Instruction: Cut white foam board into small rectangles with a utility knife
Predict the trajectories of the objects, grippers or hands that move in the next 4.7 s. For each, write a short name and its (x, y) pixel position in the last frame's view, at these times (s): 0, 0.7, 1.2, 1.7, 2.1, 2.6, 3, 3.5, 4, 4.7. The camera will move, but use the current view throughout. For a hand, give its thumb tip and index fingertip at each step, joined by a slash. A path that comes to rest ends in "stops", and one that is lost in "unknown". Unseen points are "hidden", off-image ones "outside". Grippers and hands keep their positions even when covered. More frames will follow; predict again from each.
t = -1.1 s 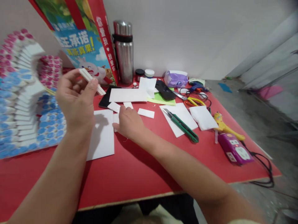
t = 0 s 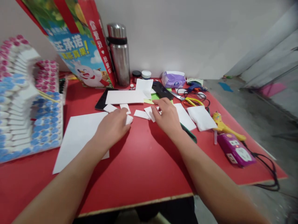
small white foam board rectangle: (150, 113) (150, 113) (154, 109) (144, 114) (147, 115) (149, 118) (147, 117) stops
small white foam board rectangle: (150, 113) (150, 113) (154, 108) (143, 116) (147, 115) (148, 116) (147, 115) stops
small white foam board rectangle: (129, 119) (114, 113) stops
left hand: (128, 123)/(127, 115) (114, 103)/(110, 95) (124, 101)/(118, 97) (144, 123)/(142, 114) (144, 125)/(147, 115) (143, 112)/(149, 108) (142, 113)/(146, 107) (145, 117)/(148, 106) (146, 117)/(146, 107) (145, 115)/(145, 112)
right hand: (153, 106)/(150, 102) (152, 111)/(153, 108) (155, 110)/(156, 112) (148, 123)/(147, 128) (144, 119)/(151, 121) (151, 112)/(152, 113) (149, 111)/(152, 114) (149, 111)/(153, 114) (149, 112)/(152, 114) (151, 111)/(151, 111)

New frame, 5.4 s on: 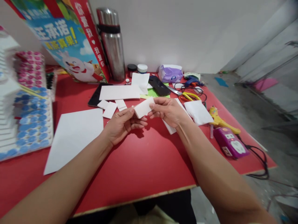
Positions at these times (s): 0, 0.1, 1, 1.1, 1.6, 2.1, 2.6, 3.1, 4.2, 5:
small white foam board rectangle: (145, 108) (145, 108) (147, 117) (148, 121) (145, 117) (145, 117) (147, 117) (144, 127) (143, 127) (142, 128)
small white foam board rectangle: (144, 108) (144, 107) (146, 117) (148, 120) (142, 111) (144, 114) (147, 115) (144, 125) (142, 127) (141, 128)
left hand: (137, 108)/(142, 111) (137, 108)/(142, 112) (143, 115)/(139, 122) (145, 118)/(138, 125) (145, 115)/(143, 120) (141, 113)/(138, 112) (141, 119)/(138, 117) (140, 119)/(140, 116) (137, 120)/(140, 121) (137, 120)/(137, 124)
right hand: (149, 106)/(148, 104) (149, 106)/(148, 105) (152, 102)/(152, 111) (145, 117)/(150, 119) (141, 112)/(147, 114) (147, 118)/(151, 117) (151, 116)/(149, 110) (147, 127)/(148, 126) (142, 135)/(144, 129) (143, 139)/(141, 129)

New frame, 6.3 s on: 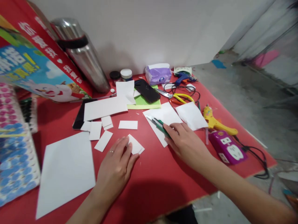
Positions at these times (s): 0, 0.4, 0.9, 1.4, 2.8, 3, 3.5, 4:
green utility knife: (162, 128) (164, 132) (142, 137) (138, 140) (138, 143) (140, 146) (152, 157) (141, 144)
right hand: (168, 136)/(165, 125) (170, 137)/(169, 134) (150, 149)/(141, 132) (147, 150)/(136, 132) (148, 155)/(140, 142) (152, 158)/(144, 144) (168, 172)/(154, 149) (149, 155)/(143, 143)

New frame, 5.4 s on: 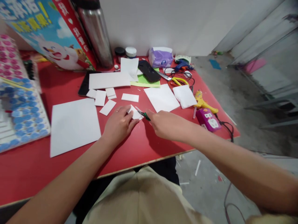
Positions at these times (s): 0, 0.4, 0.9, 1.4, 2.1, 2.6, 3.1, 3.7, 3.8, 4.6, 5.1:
green utility knife: (145, 116) (153, 124) (142, 110) (139, 110) (150, 122) (158, 110) (144, 101) (148, 108) (153, 105) (156, 106) (147, 107)
small white foam board rectangle: (135, 113) (136, 113) (136, 112) (134, 113) (134, 113) (135, 113) (137, 112) (133, 105) (125, 103) (126, 105) (121, 104)
left hand: (138, 119)/(135, 115) (138, 118)/(135, 115) (138, 119)/(135, 115) (138, 119)/(135, 114) (139, 119)/(135, 114) (139, 120)/(135, 114) (138, 123)/(139, 108) (135, 116)/(131, 99) (128, 111)/(123, 97) (129, 112)/(130, 102) (134, 113)/(136, 115)
right hand: (156, 124)/(149, 118) (166, 134)/(155, 120) (148, 115)/(144, 112) (146, 117)/(142, 112) (164, 133)/(153, 117) (156, 115)/(157, 118) (141, 110)/(147, 105) (139, 112)/(143, 110) (143, 109)/(147, 108) (148, 110)/(148, 106) (141, 112)/(141, 112)

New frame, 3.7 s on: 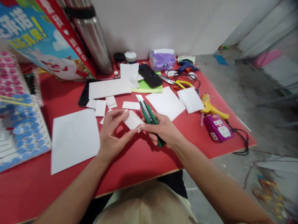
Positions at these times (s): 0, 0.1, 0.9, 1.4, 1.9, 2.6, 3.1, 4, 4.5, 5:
green utility knife: (150, 119) (155, 116) (158, 116) (148, 118) (154, 112) (157, 110) (152, 108) (147, 113) (161, 107) (162, 107)
small white foam board rectangle: (134, 121) (138, 123) (140, 123) (138, 124) (137, 126) (134, 121) (136, 120) (134, 132) (148, 123) (153, 125)
small white foam board rectangle: (132, 119) (124, 117) (125, 119) (120, 118) (120, 118) (120, 118) (120, 118) (120, 118) (126, 121) (126, 119)
left hand: (135, 128)/(131, 112) (128, 123)/(122, 109) (130, 124)/(130, 113) (135, 126)/(137, 127) (126, 121)/(127, 127) (134, 129)/(138, 122) (134, 125)/(134, 121) (137, 127)/(132, 131) (131, 125)/(128, 128) (136, 121)/(139, 113)
right hand: (140, 126)/(145, 121) (144, 122)/(149, 119) (150, 121)/(149, 116) (142, 124)/(142, 124) (147, 125)/(148, 123) (145, 123)/(147, 122) (138, 120)/(138, 114) (135, 127)/(139, 122) (153, 116)/(152, 113) (159, 116)/(155, 112)

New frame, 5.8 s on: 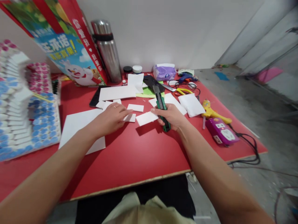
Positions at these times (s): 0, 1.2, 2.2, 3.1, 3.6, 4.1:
green utility knife: (162, 109) (161, 108) (158, 111) (157, 113) (155, 114) (160, 113)
small white foam board rectangle: (147, 118) (145, 112) (143, 113) (143, 118) (144, 119) (142, 120)
small white foam board rectangle: (130, 118) (143, 113) (140, 114) (141, 117) (142, 119) (141, 120)
left hand: (124, 119)/(133, 113) (137, 114)/(139, 105) (138, 116)/(140, 106) (142, 120)/(142, 116) (143, 124)/(143, 122) (139, 123)/(139, 123)
right hand: (150, 109)/(157, 110) (149, 112)/(156, 108) (147, 112)/(153, 110) (145, 115)/(154, 113) (143, 118)/(150, 114) (148, 110)/(153, 115)

